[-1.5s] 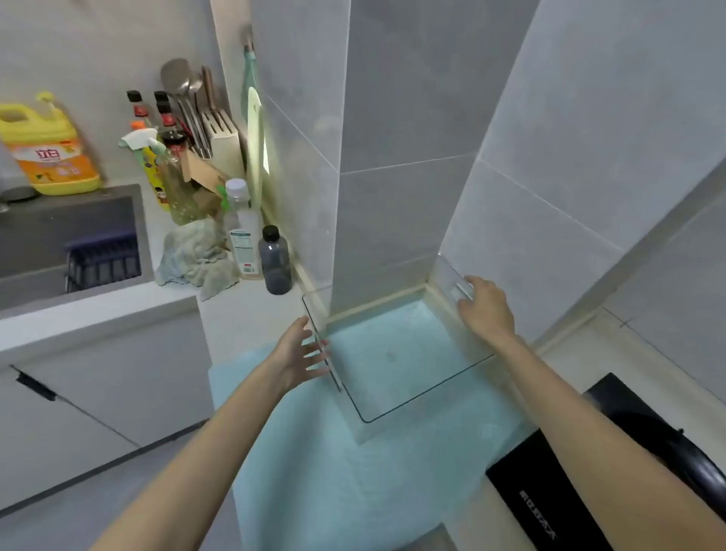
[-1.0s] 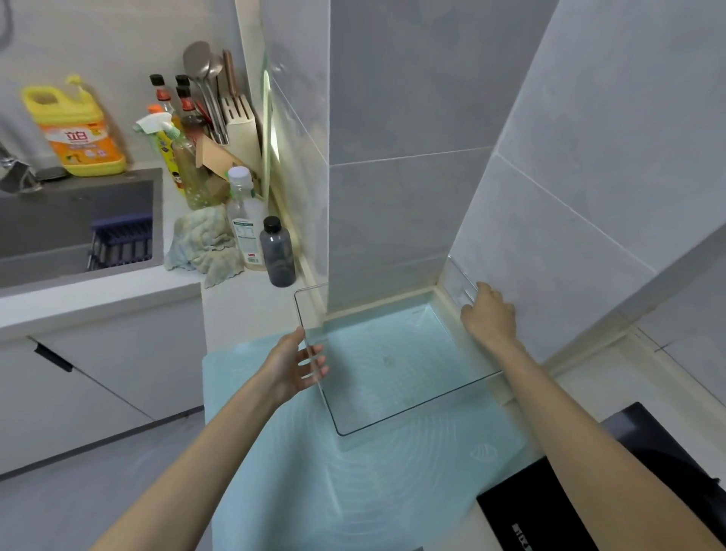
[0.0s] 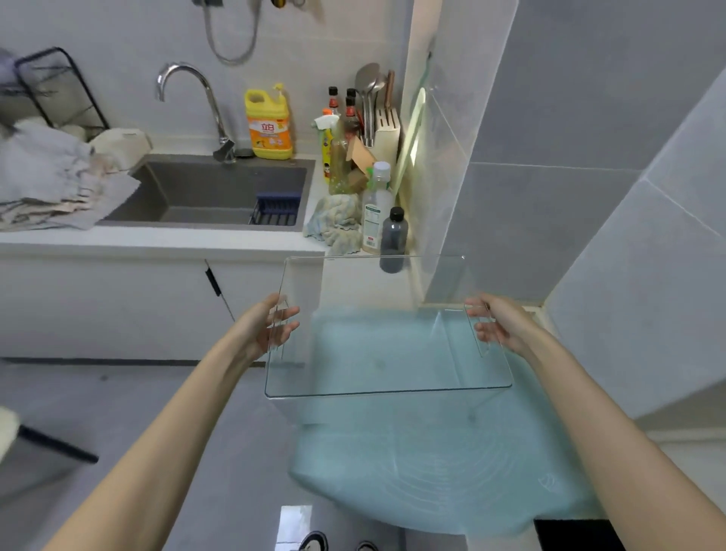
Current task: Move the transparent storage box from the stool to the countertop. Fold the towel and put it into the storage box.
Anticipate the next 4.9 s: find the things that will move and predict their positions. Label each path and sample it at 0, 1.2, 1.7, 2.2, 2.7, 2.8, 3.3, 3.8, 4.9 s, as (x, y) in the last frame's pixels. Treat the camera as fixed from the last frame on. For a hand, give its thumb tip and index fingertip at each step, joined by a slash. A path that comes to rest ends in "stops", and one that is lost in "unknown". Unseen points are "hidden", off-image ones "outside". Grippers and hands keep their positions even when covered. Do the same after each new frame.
transparent storage box: (383, 339) outside outside outside outside outside outside outside outside
left hand: (280, 295)/(287, 299) outside outside outside outside outside outside outside outside
right hand: (475, 295)/(464, 304) (10, 277)/(6, 293) outside outside outside outside outside outside outside

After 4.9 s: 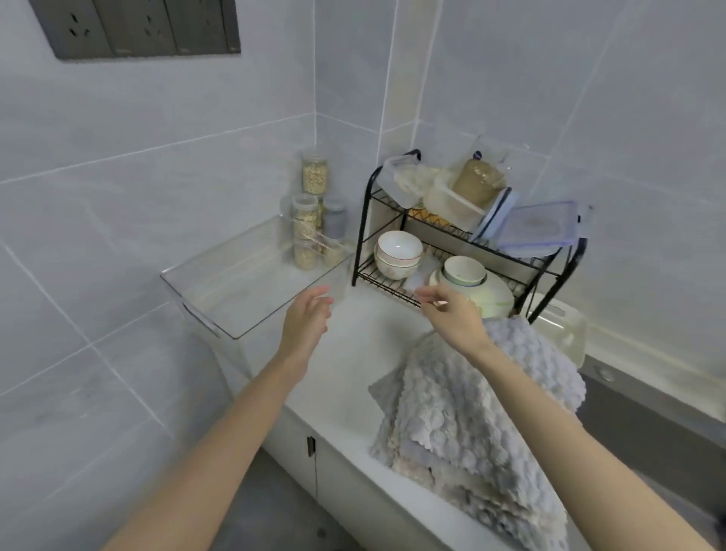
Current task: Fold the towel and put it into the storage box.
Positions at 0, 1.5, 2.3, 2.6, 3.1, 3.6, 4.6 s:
gray textured towel: (488, 403) (488, 403) (517, 408) (520, 410) (489, 424) (353, 416) (343, 409)
left hand: (325, 301)/(330, 286) (465, 385)/(458, 380) (409, 338)/(420, 334) (418, 349)/(430, 340) (400, 356)/(413, 317) (342, 359)/(348, 344) (321, 329)/(338, 328)
right hand: (427, 304)/(414, 292) (513, 386)/(523, 377) (451, 376)/(471, 377) (464, 382)/(468, 383) (462, 356)/(459, 353) (386, 351)/(376, 365) (394, 391)/(400, 372)

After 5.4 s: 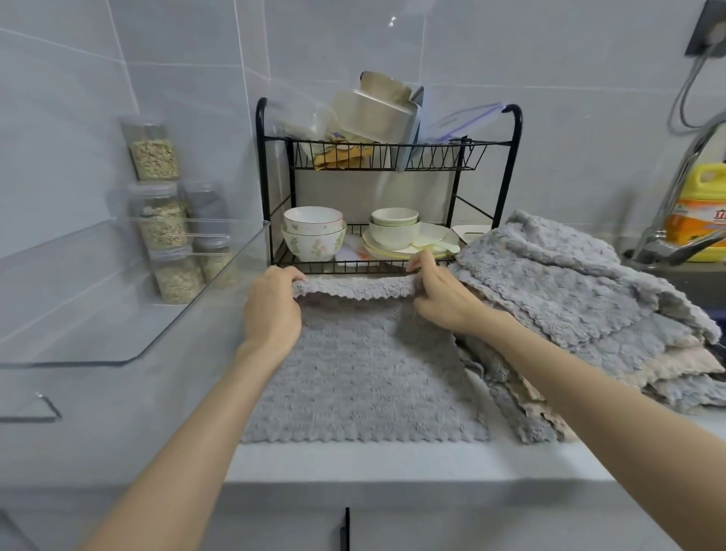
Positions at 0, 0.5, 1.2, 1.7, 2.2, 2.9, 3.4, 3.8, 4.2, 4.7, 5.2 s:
gray textured towel: (365, 364) (367, 384) (358, 400) (360, 406) (353, 393) (368, 412) (355, 340) (359, 337) (358, 335) (358, 336) (362, 341)
left hand: (270, 299)/(300, 275) (244, 355)/(287, 326) (234, 446)/(274, 418) (301, 372)/(327, 337) (331, 366)/(316, 335) (337, 367)/(333, 351) (324, 339)/(335, 321) (324, 337)/(335, 326) (357, 381)/(350, 351) (324, 348)/(312, 366) (330, 345)/(316, 366)
right hand: (423, 301)/(411, 273) (439, 345)/(415, 317) (449, 425)/(412, 381) (405, 374)/(388, 351) (379, 374)/(372, 343) (380, 413)/(371, 376) (371, 341)/(367, 322) (381, 393)/(367, 370) (411, 353)/(405, 342) (395, 359)/(405, 365) (406, 348)/(419, 337)

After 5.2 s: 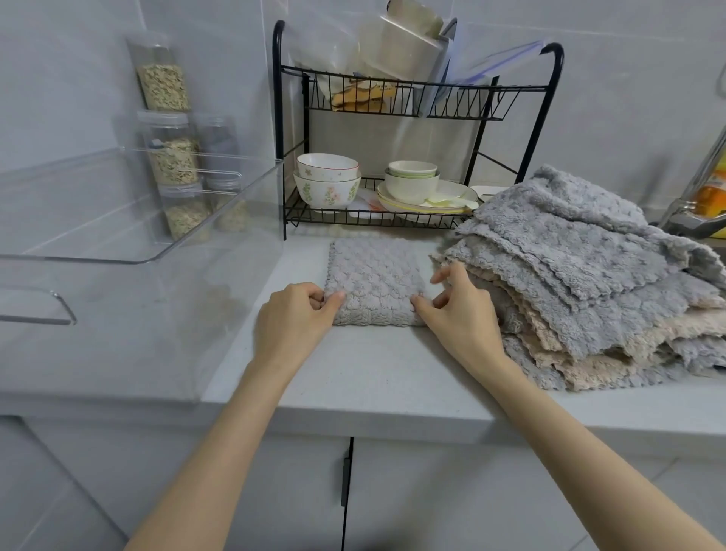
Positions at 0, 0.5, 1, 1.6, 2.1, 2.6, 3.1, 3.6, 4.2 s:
gray textured towel: (374, 284) (372, 282) (375, 283) (379, 290) (382, 292) (379, 286) (382, 291) (383, 289) (382, 298)
left hand: (342, 287)/(326, 308) (341, 285)/(324, 307) (342, 300)/(356, 299) (344, 298)/(329, 315) (343, 286)/(327, 308) (341, 285)/(328, 307) (343, 290)/(348, 286) (345, 300)/(332, 314) (345, 286)/(321, 318)
right hand: (419, 295)/(433, 285) (384, 316)/(373, 295) (414, 325)/(390, 299) (430, 298)/(421, 305) (426, 295)/(422, 296) (385, 318)/(362, 295) (412, 323)/(396, 295) (424, 307)/(412, 297) (427, 292)/(431, 284)

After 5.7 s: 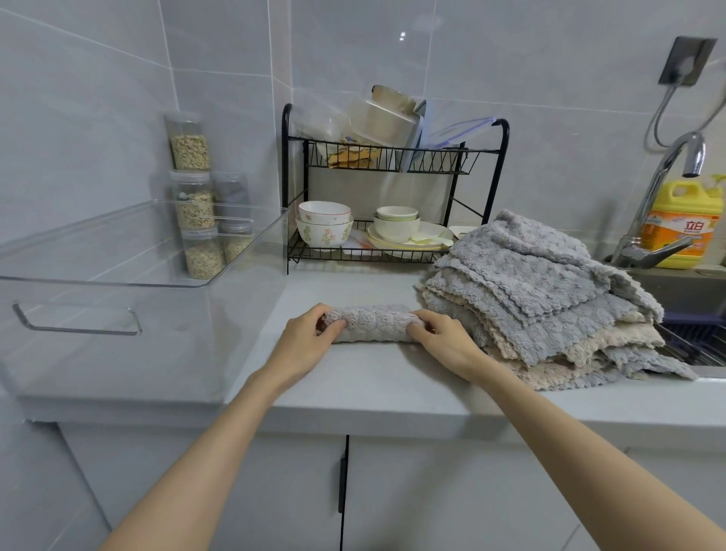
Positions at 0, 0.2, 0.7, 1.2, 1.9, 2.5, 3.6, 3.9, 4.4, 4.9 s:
gray textured towel: (371, 324) (372, 332) (368, 328) (353, 327) (362, 311) (369, 198) (88, 291) (99, 331) (83, 296) (83, 296)
left hand: (344, 320)/(336, 328) (340, 313)/(322, 339) (338, 309)/(324, 317) (336, 310)/(329, 326) (335, 290)/(324, 303) (341, 208)/(343, 217) (29, 233)/(61, 233) (24, 260)/(61, 250) (108, 211)/(121, 202) (338, 176)/(345, 172)
right hand: (411, 323)/(409, 333) (411, 319)/(421, 336) (408, 313)/(398, 297) (372, 317)/(364, 311) (364, 308)/(388, 316) (369, 220)/(383, 223) (114, 329)/(127, 304) (105, 348)/(124, 350) (181, 248)/(181, 260) (404, 185)/(397, 193)

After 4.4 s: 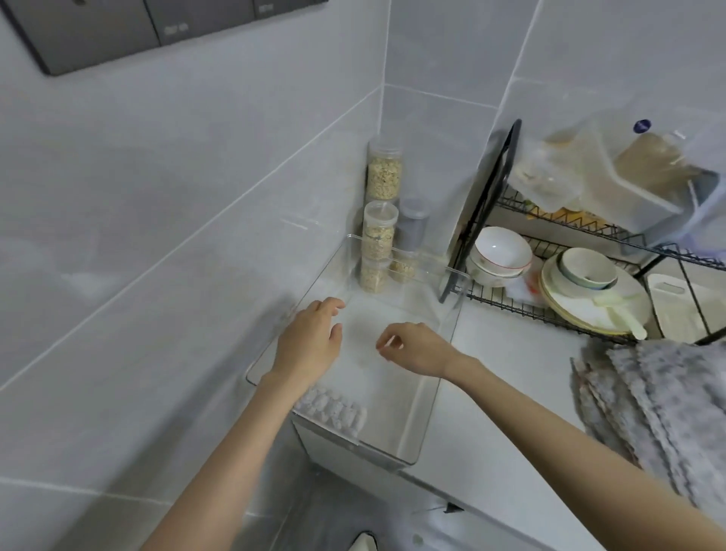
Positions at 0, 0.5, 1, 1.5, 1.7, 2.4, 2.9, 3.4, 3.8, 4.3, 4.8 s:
gray textured towel: (678, 409) (678, 409) (678, 409) outside outside outside outside (691, 503) (637, 453) (591, 386) (594, 425)
left hand: (336, 318)/(341, 298) (545, 310)/(555, 294) (674, 408)/(667, 395) (644, 391)/(640, 369) (647, 400)/(696, 378) outside (620, 293)/(598, 304) (520, 380)/(494, 377) (489, 335)/(492, 334) (469, 320)/(482, 304) (457, 364)/(470, 352)
right hand: (381, 348)/(377, 349) (624, 359)/(610, 353) outside outside/(717, 489) outside outside outside (655, 439)/(671, 442) (641, 391)/(651, 405) (622, 350)/(605, 342) (610, 410)/(613, 408)

